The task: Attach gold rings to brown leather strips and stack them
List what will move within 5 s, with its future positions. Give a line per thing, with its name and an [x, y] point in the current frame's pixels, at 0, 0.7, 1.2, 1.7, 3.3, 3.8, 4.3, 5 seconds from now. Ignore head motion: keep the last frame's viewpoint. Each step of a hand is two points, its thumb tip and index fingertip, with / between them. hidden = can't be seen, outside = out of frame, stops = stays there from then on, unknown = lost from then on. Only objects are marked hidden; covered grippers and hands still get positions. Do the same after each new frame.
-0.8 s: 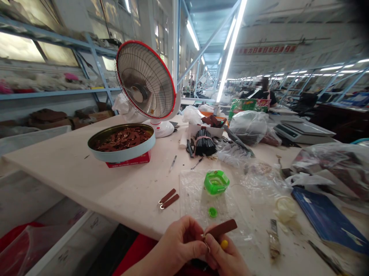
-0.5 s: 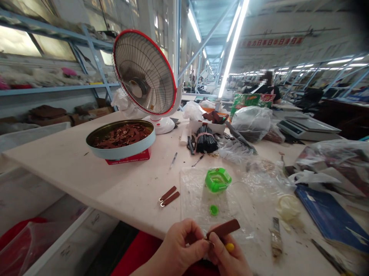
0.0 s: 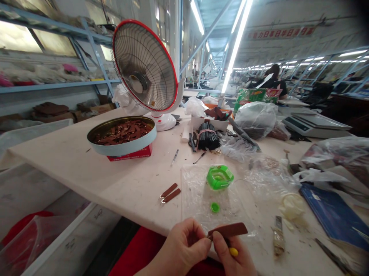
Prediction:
yellow-handled awl: [233, 251] [239, 225] [241, 215] [246, 233] hidden hidden hidden [224, 243]
brown leather strip with gold ring: [228, 231] [213, 219] [206, 207] [218, 219] hidden [172, 191] stops
brown leather strip with gold ring: hidden hidden hidden hidden hidden [122, 129] [230, 228] [222, 223]
left hand: [211, 240]/[202, 242] [203, 228]/[199, 227] [202, 217]/[197, 217] [210, 230]/[204, 229] [133, 134]/[131, 133] [126, 133]/[123, 136] [206, 237]/[202, 237] [203, 233]/[202, 241]
right hand: [214, 232]/[210, 236] [240, 211]/[228, 214] [245, 204]/[234, 209] [256, 216]/[241, 227] unknown

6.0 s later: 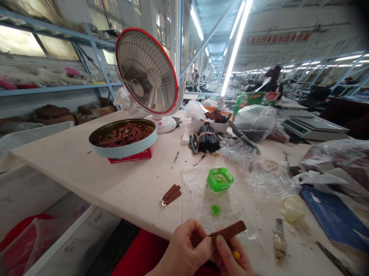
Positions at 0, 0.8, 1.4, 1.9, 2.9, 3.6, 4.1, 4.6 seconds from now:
yellow-handled awl: [236, 255] [242, 216] [249, 228] [266, 249] [222, 232] hidden hidden [217, 224]
brown leather strip with gold ring: [229, 232] [211, 208] [218, 210] [218, 223] [171, 191] hidden hidden hidden
brown leather strip with gold ring: hidden hidden hidden hidden hidden hidden [127, 120] [212, 200]
left hand: [212, 241]/[203, 241] [203, 219]/[200, 220] [211, 221]/[206, 223] [206, 237]/[203, 235] [168, 197]/[168, 201] [134, 132]/[132, 131] [134, 124]/[134, 127] [202, 207]/[204, 209]
right hand: [218, 237]/[215, 231] [249, 206]/[238, 211] [269, 216]/[251, 223] [287, 238]/[263, 243] [207, 221]/[204, 217] unknown

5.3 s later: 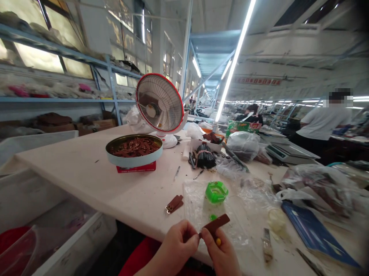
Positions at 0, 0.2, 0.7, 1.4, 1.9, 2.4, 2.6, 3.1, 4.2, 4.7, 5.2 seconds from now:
yellow-handled awl: [218, 242] [215, 244] [216, 228] [217, 224] [235, 217] [241, 218] [237, 218] [242, 228] hidden hidden [218, 212]
brown leather strip with gold ring: [215, 225] [214, 227] [212, 222] [218, 223] [208, 214] [211, 214] [215, 216] [213, 221] [173, 198] stops
left hand: [196, 236]/[194, 239] [196, 237]/[195, 242] [208, 227]/[201, 226] [206, 219]/[205, 224] [203, 211]/[201, 215] [207, 213]/[204, 217] [212, 214]/[208, 221] [204, 220]/[203, 222] [157, 168]/[157, 170] [150, 142]/[148, 142] [206, 193]/[206, 196]
right hand: [203, 227]/[201, 232] [201, 230]/[199, 235] [205, 220]/[203, 230] [207, 213]/[204, 219] [239, 207]/[231, 213] [247, 209]/[236, 214] [250, 210]/[237, 216] [245, 215]/[236, 221] unknown

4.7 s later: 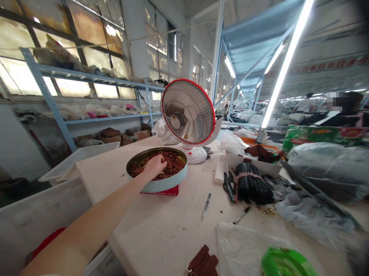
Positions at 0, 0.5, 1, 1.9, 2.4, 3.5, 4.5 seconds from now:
left hand: [170, 162]/[168, 162] outside outside outside outside outside outside

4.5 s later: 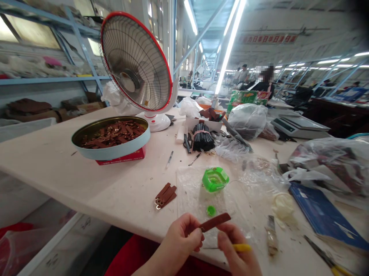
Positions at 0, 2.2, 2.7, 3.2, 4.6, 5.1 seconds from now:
yellow-handled awl: [235, 248] hidden hidden [206, 221] hidden hidden
brown leather strip with gold ring: hidden hidden hidden [187, 209] [218, 222] [228, 238]
left hand: [202, 232]/[200, 232] [111, 141]/[110, 138] [101, 125]/[102, 124] [180, 199]/[191, 199] [205, 250]/[196, 237] [211, 253]/[199, 242]

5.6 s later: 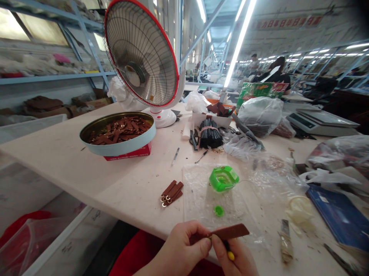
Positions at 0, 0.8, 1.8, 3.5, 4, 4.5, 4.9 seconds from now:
yellow-handled awl: hidden [243, 214] [265, 256] hidden hidden hidden [237, 257]
brown leather strip with gold ring: [229, 232] [213, 204] [225, 227] hidden hidden hidden hidden
brown leather strip with gold ring: hidden hidden hidden hidden [119, 122] [167, 168] [231, 229]
left hand: [212, 243]/[210, 241] [204, 215]/[199, 216] [210, 242]/[205, 240] [130, 141]/[132, 143] [128, 126]/[127, 125] [210, 225]/[208, 223] [210, 250]/[206, 248]

